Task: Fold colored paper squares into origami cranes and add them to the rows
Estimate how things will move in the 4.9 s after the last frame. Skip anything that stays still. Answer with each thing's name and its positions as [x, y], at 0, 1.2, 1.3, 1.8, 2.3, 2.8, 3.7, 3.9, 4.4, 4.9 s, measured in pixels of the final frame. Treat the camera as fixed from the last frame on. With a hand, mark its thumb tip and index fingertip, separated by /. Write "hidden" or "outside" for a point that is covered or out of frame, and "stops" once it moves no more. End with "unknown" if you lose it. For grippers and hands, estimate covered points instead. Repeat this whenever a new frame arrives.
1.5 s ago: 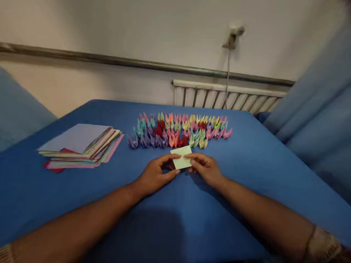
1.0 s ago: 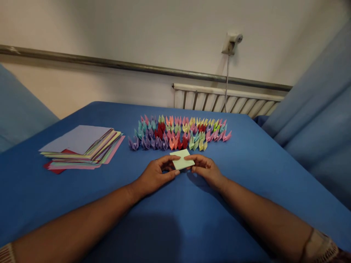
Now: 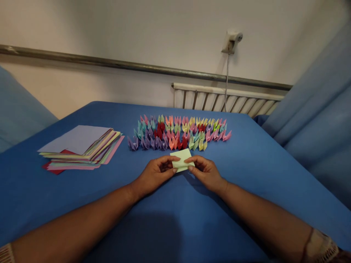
left hand: [178, 170]/[179, 162] [177, 164]/[172, 164] [177, 163]/[172, 163] [182, 166]/[175, 154] [176, 157]/[176, 153] [179, 166]/[184, 161] [175, 162]/[179, 161] [176, 162]/[178, 161] [179, 166]/[182, 167] [179, 167]/[180, 169]
right hand: [188, 169]/[186, 163] [187, 167]/[191, 155] [187, 167]/[191, 155] [183, 167]/[182, 168] [185, 164]/[183, 165] [186, 165]/[184, 163] [189, 164]/[186, 155] [188, 166]/[186, 157] [186, 171]/[185, 165] [186, 167]/[191, 168]

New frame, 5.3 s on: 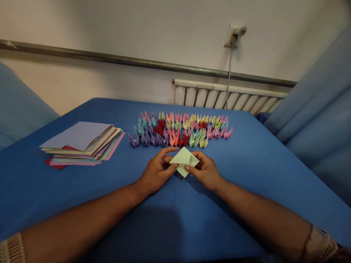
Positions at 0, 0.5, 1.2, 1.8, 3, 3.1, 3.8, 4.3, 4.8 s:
light green origami paper: [184, 161] [185, 166] [180, 167] [182, 164] stops
left hand: [179, 165]/[178, 152] [181, 165]/[180, 156] [182, 161]/[183, 159] [179, 182]/[186, 164] [181, 169]/[181, 173] [181, 169]/[180, 173] [179, 179]/[184, 171] [180, 174]/[182, 174] [178, 168]/[181, 167]
right hand: [184, 167]/[187, 158] [185, 163]/[189, 164] [188, 173]/[178, 170] [188, 177]/[180, 172] [187, 164]/[189, 167] [187, 164]/[189, 166] [188, 163]/[191, 161] [187, 162]/[189, 155] [184, 165]/[188, 155]

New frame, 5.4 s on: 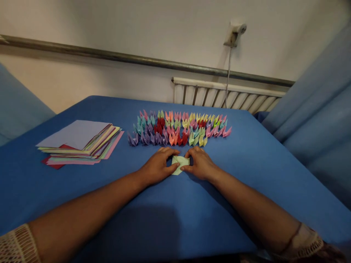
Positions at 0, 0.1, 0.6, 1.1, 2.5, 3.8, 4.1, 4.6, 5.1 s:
light green origami paper: [180, 164] [179, 165] [181, 162] [177, 159] [181, 157] [182, 157] [181, 156] [180, 160] [177, 161]
left hand: [179, 164]/[181, 155] [178, 163]/[181, 155] [181, 166]/[181, 156] [179, 157]/[175, 156] [181, 164]/[181, 156] [182, 167]/[181, 152] [182, 166]/[178, 159] [178, 160]/[173, 155] [174, 156]/[172, 152]
right hand: [182, 168]/[186, 159] [182, 169]/[184, 159] [183, 160]/[184, 148] [180, 162]/[182, 157] [185, 151]/[187, 157] [181, 159]/[184, 158] [180, 160]/[184, 161] [181, 162]/[182, 157] [181, 164]/[179, 146]

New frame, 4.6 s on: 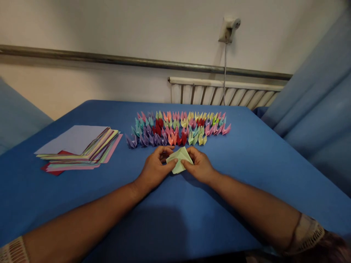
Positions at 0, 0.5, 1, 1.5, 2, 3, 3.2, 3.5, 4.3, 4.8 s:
light green origami paper: [180, 160] [177, 161] [176, 161] [177, 162] [182, 163] [180, 159] [180, 161] [178, 160] [177, 174] [174, 169]
left hand: [178, 160]/[172, 155] [174, 156]/[172, 152] [171, 155]/[170, 154] [173, 155]/[173, 156] [173, 172]/[184, 172] [178, 158]/[173, 147] [180, 158]/[178, 158] [177, 154]/[178, 155] [184, 167]/[178, 167] [181, 166]/[177, 164]
right hand: [182, 162]/[181, 157] [181, 164]/[178, 146] [182, 163]/[177, 157] [181, 163]/[180, 159] [188, 161]/[183, 159] [183, 161]/[183, 147] [181, 162]/[182, 147] [188, 150]/[186, 156] [181, 162]/[183, 161] [190, 147]/[189, 156]

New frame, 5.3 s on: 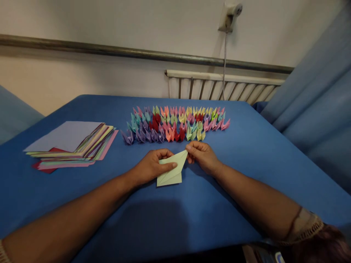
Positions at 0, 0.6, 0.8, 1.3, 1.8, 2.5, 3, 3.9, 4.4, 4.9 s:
light green origami paper: [172, 169] [172, 171] [174, 170] [174, 170] [174, 172] [174, 171] [173, 172] [173, 164] [169, 151] [172, 156]
left hand: [180, 165]/[175, 164] [174, 170]/[180, 160] [174, 170]/[181, 167] [179, 174]/[177, 168] [177, 168]/[173, 172] [176, 168]/[173, 170] [173, 168]/[174, 169] [166, 170]/[174, 166] [172, 153]/[169, 151] [174, 155]/[174, 154]
right hand: [186, 146]/[187, 154] [184, 157]/[187, 160] [190, 157]/[189, 159] [194, 170]/[182, 167] [194, 170]/[182, 166] [194, 166]/[184, 163] [186, 178]/[182, 159] [189, 163]/[186, 148] [168, 161]/[174, 159] [176, 159]/[180, 152]

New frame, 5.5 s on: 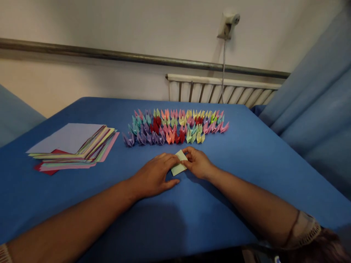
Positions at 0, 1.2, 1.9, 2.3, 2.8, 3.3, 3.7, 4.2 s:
left hand: [179, 182]/[184, 168] [174, 167]/[178, 167] [176, 171]/[179, 169] [183, 178]/[183, 170] [186, 181]/[185, 171] [177, 176]/[176, 174] [174, 171]/[173, 174] [176, 172]/[178, 172]
right hand: [180, 162]/[179, 154] [190, 172]/[182, 168] [185, 157]/[181, 156] [192, 169]/[185, 159] [196, 164]/[184, 164] [183, 175]/[184, 175] [184, 166]/[185, 168] [184, 166]/[183, 163]

